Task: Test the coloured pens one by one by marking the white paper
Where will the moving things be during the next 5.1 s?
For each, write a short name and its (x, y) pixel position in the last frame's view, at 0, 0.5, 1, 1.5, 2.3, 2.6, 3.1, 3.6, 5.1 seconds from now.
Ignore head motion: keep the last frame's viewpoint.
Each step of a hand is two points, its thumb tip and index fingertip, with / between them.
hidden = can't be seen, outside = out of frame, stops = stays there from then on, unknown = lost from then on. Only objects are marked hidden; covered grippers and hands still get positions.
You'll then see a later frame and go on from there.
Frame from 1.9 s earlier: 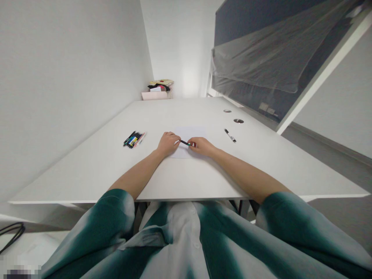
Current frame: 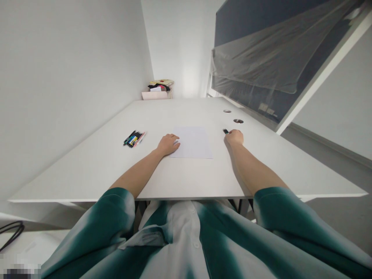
white pen: (143, 138) (143, 138) (143, 138) (143, 138) (146, 135) (159, 135) (174, 138) (183, 136) (187, 137)
left hand: (179, 144)/(179, 140) (178, 144)/(177, 142) (177, 145)/(177, 141) (163, 139)/(162, 136) (151, 139)/(150, 133) (156, 138)/(158, 131) (174, 135)/(170, 123) (176, 132)/(174, 133) (175, 139)/(175, 138)
right hand: (228, 136)/(226, 135) (216, 132)/(215, 130) (201, 141)/(201, 139) (202, 140)/(201, 138) (202, 140)/(201, 139) (202, 140)/(201, 139) (194, 140)/(191, 138) (191, 141)/(190, 139) (197, 139)/(198, 138)

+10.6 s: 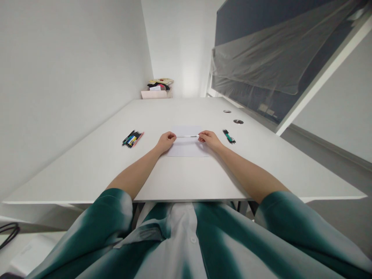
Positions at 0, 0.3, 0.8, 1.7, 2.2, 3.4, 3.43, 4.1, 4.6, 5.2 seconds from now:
left hand: (175, 138)/(175, 138) (176, 137)/(176, 139) (176, 134)/(173, 141) (179, 139)/(179, 140) (177, 136)/(177, 144) (182, 141)/(180, 145) (182, 141)/(180, 145) (182, 142)/(180, 146) (182, 142)/(181, 146) (181, 144)/(184, 142)
right hand: (197, 135)/(198, 136) (196, 136)/(197, 139) (194, 137)/(196, 139) (195, 136)/(197, 141) (194, 140)/(195, 139) (195, 144)/(192, 141) (195, 144)/(192, 140) (192, 143)/(190, 142) (191, 143)/(188, 140) (192, 144)/(190, 142)

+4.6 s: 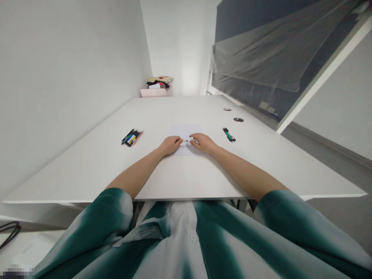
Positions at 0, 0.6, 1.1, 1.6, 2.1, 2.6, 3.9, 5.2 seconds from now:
left hand: (182, 140)/(181, 144) (180, 143)/(183, 141) (183, 144)/(182, 143) (181, 143)/(183, 144) (178, 142)/(179, 142) (183, 143)/(183, 144) (176, 140)/(178, 139) (167, 139)/(170, 138)
right hand: (190, 142)/(188, 138) (192, 142)/(189, 141) (191, 143)/(188, 141) (193, 144)/(187, 141) (199, 139)/(195, 137) (189, 143)/(187, 142) (201, 137)/(198, 137) (207, 137)/(205, 137)

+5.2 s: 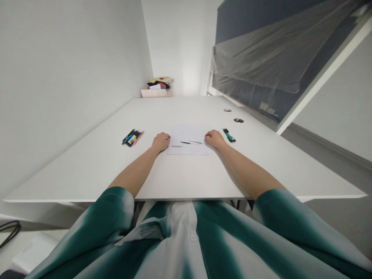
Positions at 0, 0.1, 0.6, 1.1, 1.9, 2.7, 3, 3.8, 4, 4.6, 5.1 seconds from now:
thin black pen refill: (185, 143) (185, 143) (185, 143) (185, 143) (187, 142) (186, 143) (187, 141) (184, 141) (181, 140) stops
left hand: (168, 140)/(170, 139) (168, 140)/(170, 139) (168, 140)/(170, 139) (170, 138)/(171, 137) (177, 145)/(178, 145) (177, 144)/(178, 143) (175, 144)/(176, 143) (180, 143)/(180, 143) (177, 142)/(177, 142) stops
right hand: (207, 137)/(205, 137) (207, 137)/(205, 137) (207, 137)/(205, 137) (198, 138)/(196, 138) (193, 142)/(192, 143) (193, 142)/(191, 143) (195, 141)/(193, 141) (194, 138)/(192, 140) (200, 140)/(196, 139) stops

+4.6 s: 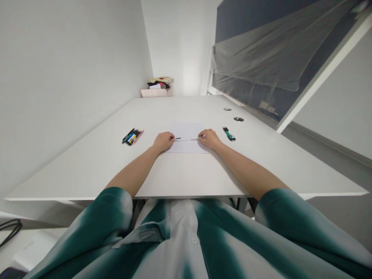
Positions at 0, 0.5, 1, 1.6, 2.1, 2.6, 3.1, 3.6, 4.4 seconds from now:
left hand: (173, 140)/(174, 140) (175, 141)/(176, 141) (178, 142)/(179, 142) (178, 143)/(180, 142) (179, 143)/(180, 142) (179, 142)/(181, 142) (180, 143)/(181, 142) stops
right hand: (200, 138)/(198, 137) (198, 139)/(195, 138) (194, 142)/(191, 141) (193, 142)/(190, 142) (191, 140)/(190, 143) (190, 141)/(190, 143) (189, 141)/(190, 143) (188, 143)/(189, 142) (189, 145)/(188, 140)

